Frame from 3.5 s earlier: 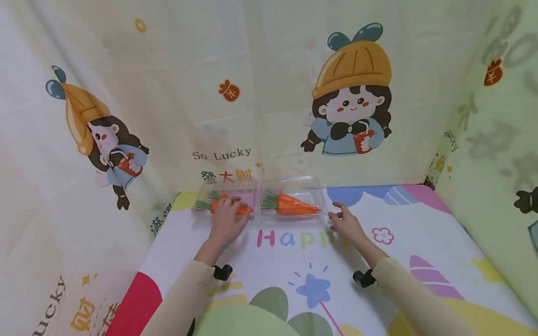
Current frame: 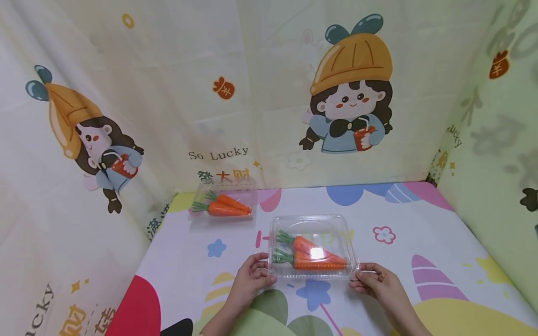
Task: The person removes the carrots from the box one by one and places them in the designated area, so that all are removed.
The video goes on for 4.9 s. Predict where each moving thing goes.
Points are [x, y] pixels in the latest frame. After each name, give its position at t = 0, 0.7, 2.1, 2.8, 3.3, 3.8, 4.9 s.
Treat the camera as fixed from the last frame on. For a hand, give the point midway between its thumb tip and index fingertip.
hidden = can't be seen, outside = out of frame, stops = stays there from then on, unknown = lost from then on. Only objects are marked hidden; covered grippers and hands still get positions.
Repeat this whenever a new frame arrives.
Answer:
orange carrot with green top: [313, 262] [314, 263] [315, 261] [326, 271] stops
orange carrot with green top: [312, 249] [314, 250] [315, 248] [325, 260] stops
left hand: [271, 269] [272, 275] [271, 273] [279, 279] [277, 283] [278, 285] [272, 265]
right hand: [360, 274] [358, 276] [358, 274] [361, 271] [365, 274] [366, 272] [358, 246]

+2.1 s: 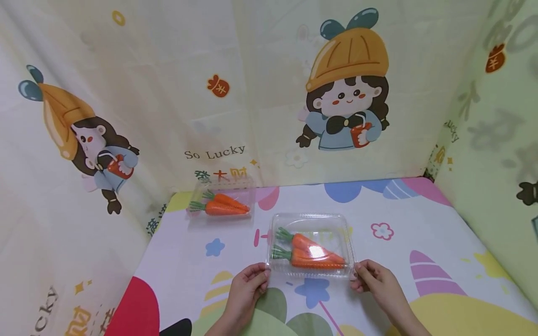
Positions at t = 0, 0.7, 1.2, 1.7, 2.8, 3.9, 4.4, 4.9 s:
clear plastic clamshell box: [310, 245] [313, 248] [316, 249] [316, 248] [316, 250] [318, 257] stops
orange carrot with green top: [310, 260] [320, 272] stops
orange carrot with green top: [310, 247] [319, 261] stops
left hand: [269, 272] [277, 278] [275, 282] [276, 284] [270, 264] [264, 224] [267, 215] [268, 213]
right hand: [356, 271] [359, 268] [363, 271] [364, 269] [356, 243] [359, 254] [361, 259] [360, 258]

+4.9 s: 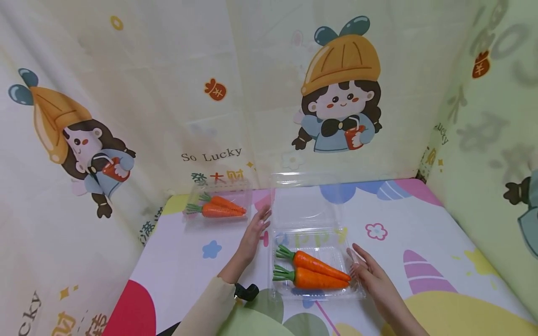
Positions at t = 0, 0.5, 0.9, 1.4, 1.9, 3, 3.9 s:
orange carrot with green top: [314, 280] [314, 280] [314, 280] [314, 280] [314, 280] [310, 280] [311, 269]
left hand: [265, 214] [267, 217] [268, 221] [276, 231] [296, 251] [314, 285] [313, 276]

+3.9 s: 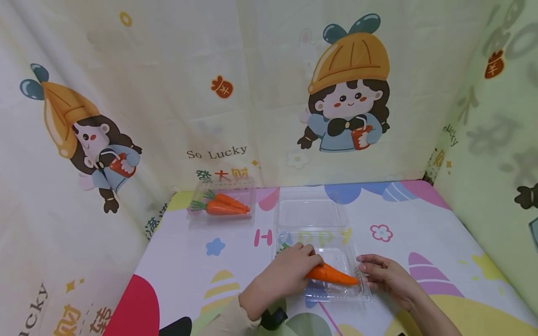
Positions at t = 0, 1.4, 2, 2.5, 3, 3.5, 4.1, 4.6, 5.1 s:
orange carrot with green top: [319, 272] [271, 240] [265, 253] [265, 262] [266, 267] stops
left hand: [317, 276] [271, 235] [264, 251] [265, 261] [266, 268] [266, 270] [268, 269] [274, 255] [306, 259]

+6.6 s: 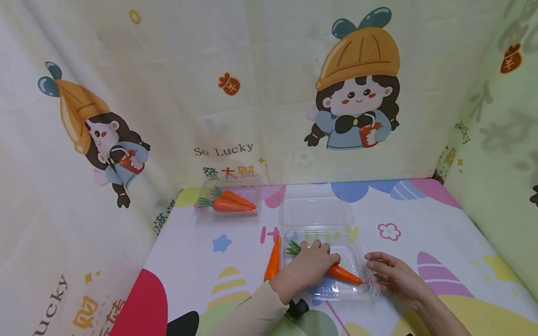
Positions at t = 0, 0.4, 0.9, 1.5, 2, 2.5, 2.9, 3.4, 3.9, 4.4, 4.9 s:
orange carrot with green top: [329, 269] [331, 264] [323, 244] [306, 231] [296, 233] [284, 238] [273, 243] [262, 249] [260, 255] [261, 258] [267, 261]
left hand: [332, 273] [336, 270] [329, 248] [306, 230] [296, 228] [283, 231] [272, 236] [262, 243] [260, 251] [261, 256] [262, 258]

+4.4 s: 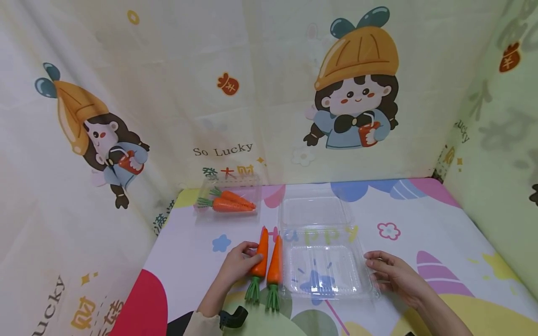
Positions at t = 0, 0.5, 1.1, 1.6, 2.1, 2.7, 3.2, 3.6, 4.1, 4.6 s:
clear plastic clamshell box: [323, 254] [323, 254] [323, 254] [324, 254] [324, 254] [327, 254] [336, 254] [346, 253] [359, 252] [374, 250]
clear plastic box of two carrots: [228, 199] [228, 199] [228, 199] [228, 199] [228, 199] [227, 200] [231, 200] [235, 199] [241, 201] [243, 202]
left hand: [260, 255] [262, 258] [259, 255] [250, 229] [244, 209] [240, 208] [243, 208] [249, 208] [256, 209] [260, 211]
right hand: [366, 261] [366, 261] [366, 260] [366, 260] [368, 261] [372, 261] [381, 262] [394, 264] [414, 264] [433, 264]

